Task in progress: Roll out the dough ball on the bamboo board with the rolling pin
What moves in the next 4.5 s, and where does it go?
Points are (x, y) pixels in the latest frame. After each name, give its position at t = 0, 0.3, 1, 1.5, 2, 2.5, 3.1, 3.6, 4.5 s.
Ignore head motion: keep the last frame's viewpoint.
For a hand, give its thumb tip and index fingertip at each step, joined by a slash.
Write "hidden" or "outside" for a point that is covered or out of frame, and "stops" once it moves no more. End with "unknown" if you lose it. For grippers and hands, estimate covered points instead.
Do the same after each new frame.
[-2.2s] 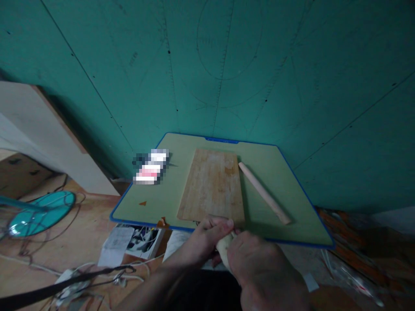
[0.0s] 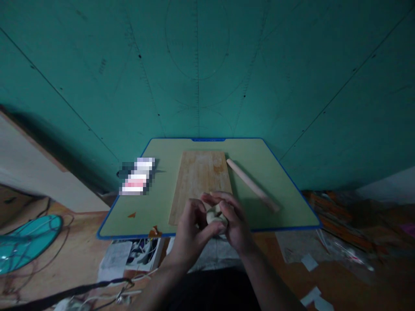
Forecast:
pale dough ball: (217, 219) (215, 220) (217, 215) (213, 218) (212, 224) (219, 218) (216, 217) (222, 205) (202, 184)
left hand: (222, 222)/(204, 216) (223, 224)/(220, 206) (212, 220)/(219, 211) (210, 209)/(218, 213) (211, 216)/(213, 228) (212, 215)/(219, 218) (209, 193)/(213, 218) (228, 219)/(213, 190) (206, 190)/(199, 178)
right hand: (220, 202)/(211, 198) (223, 208)/(204, 195) (221, 216)/(212, 203) (216, 207)/(209, 208) (214, 213)/(218, 225) (227, 205)/(224, 218) (218, 205)/(213, 212) unknown

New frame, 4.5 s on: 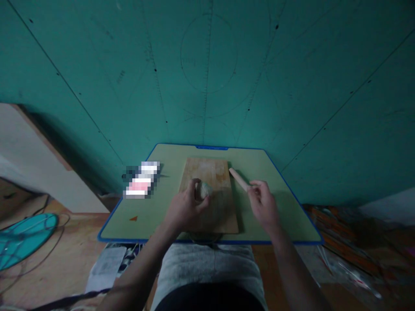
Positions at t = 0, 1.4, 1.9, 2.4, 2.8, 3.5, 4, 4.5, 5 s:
pale dough ball: (204, 191) (212, 193) (212, 196) (214, 201) (212, 201) (215, 197) stops
wooden rolling pin: (250, 190) (246, 149) (229, 152) (218, 155) (225, 159) (237, 164) (231, 153) (210, 164) (235, 156)
left hand: (208, 197)/(201, 185) (214, 199)/(210, 187) (213, 204)/(210, 192) (217, 206)/(214, 197) (218, 207)/(214, 198) (215, 207)/(213, 191) (214, 203)/(212, 187) stops
right hand: (248, 188)/(248, 185) (227, 152)/(236, 156) (209, 152)/(217, 166) (199, 160)/(212, 173) (204, 164)/(213, 175) (215, 164)/(224, 173) (212, 153)/(221, 165) (195, 166)/(203, 176) (218, 154)/(225, 163)

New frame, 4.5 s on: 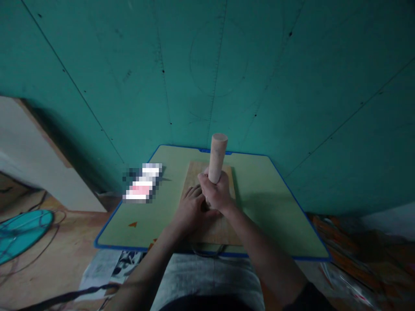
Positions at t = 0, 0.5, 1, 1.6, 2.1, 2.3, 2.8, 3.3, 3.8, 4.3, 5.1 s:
wooden rolling pin: (215, 171) (241, 163) (220, 176) (210, 203) (209, 201) (209, 199) (209, 193) (208, 203) (210, 193) (208, 188) (209, 191)
left hand: (216, 211)/(213, 196) (217, 211)/(214, 194) (170, 178)/(178, 173) (198, 199)/(186, 207) (191, 197)/(189, 201) (193, 189)/(189, 194) (192, 185)/(187, 190) (191, 193)/(185, 205) (196, 187)/(192, 192) (196, 182)/(192, 185) (198, 187)/(193, 190)
right hand: (199, 173)/(207, 183) (223, 161)/(230, 170) (221, 171)/(225, 180) (232, 191)/(232, 196) (231, 190)/(230, 193) (231, 187)/(230, 188) (230, 185)/(226, 181) (233, 190)/(231, 194) (229, 184)/(228, 189) stops

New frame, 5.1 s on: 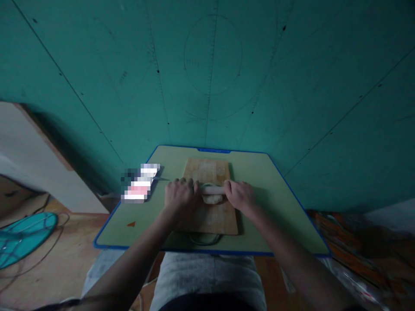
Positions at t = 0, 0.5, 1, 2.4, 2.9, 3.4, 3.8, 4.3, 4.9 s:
wooden rolling pin: (208, 190) (207, 201) (207, 198) (206, 181) (207, 190) (207, 199) (208, 204) stops
left hand: (196, 186)/(192, 189) (200, 210)/(193, 198) (201, 203)/(190, 201) (194, 172)/(189, 175) (195, 188)/(190, 191) (195, 202)/(187, 201) (194, 202)/(185, 206) (188, 206)/(191, 204) (191, 212)/(186, 211)
right hand: (226, 182)/(227, 189) (227, 200)/(229, 203) (226, 190)/(230, 197) (221, 173)/(222, 178) (221, 187)/(223, 192) (230, 189)/(231, 199) (232, 188)/(230, 195) (230, 187)/(230, 195) (235, 193)/(235, 202)

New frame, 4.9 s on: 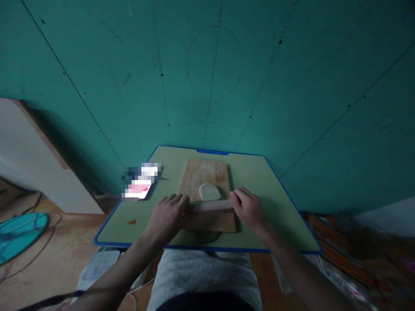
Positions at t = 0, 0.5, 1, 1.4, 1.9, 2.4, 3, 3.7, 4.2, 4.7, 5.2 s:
wooden rolling pin: (207, 206) (207, 199) (208, 209) (207, 204) (205, 185) (205, 183) (206, 191) (209, 186) (208, 187) (208, 198) (207, 189)
left hand: (191, 211)/(186, 210) (195, 204)/(191, 204) (198, 215)/(190, 213) (189, 210)/(191, 202) (193, 188)/(187, 187) (197, 184)/(189, 184) (193, 207)/(188, 188) (205, 186)/(205, 178) (206, 186)/(202, 175) (205, 209)/(203, 191) (209, 193)/(202, 180)
right hand: (234, 193)/(233, 202) (231, 192)/(229, 198) (233, 196)/(231, 201) (230, 190)/(229, 198) (224, 175)/(223, 181) (224, 176)/(223, 181) (224, 193)/(221, 185) (219, 180)/(218, 181) (217, 182)/(216, 178) (217, 201)/(217, 188) (213, 185)/(214, 175)

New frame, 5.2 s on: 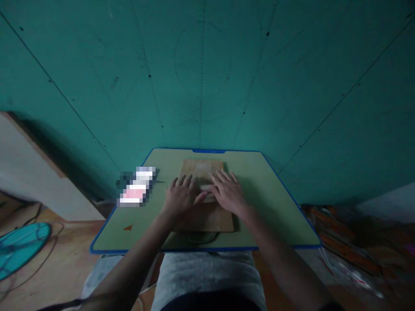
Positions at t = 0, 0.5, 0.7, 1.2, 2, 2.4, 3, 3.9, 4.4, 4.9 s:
pale dough ball: (207, 193) (207, 193) (206, 194) (204, 192) (206, 195) (209, 195) (205, 201) (208, 196) (207, 201) (208, 197)
wooden rolling pin: (204, 188) (206, 200) (204, 189) (204, 194) (205, 189) (233, 177) (213, 186) (210, 189) (207, 209) (211, 188)
left hand: (206, 192)/(198, 180) (202, 209)/(199, 191) (200, 185)/(196, 180) (206, 199)/(194, 183) (200, 189)/(199, 179) (208, 204)/(212, 184) (182, 184)/(184, 183) (201, 176)/(197, 169) (198, 216)/(193, 194) (208, 180)/(199, 176)
right hand: (209, 185)/(211, 174) (213, 208)/(214, 190) (209, 184)/(212, 176) (211, 196)/(213, 182) (217, 192)/(214, 187) (244, 189)/(240, 187) (228, 195)/(224, 193) (220, 178)/(221, 177) (214, 221)/(218, 200) (217, 176)/(220, 175)

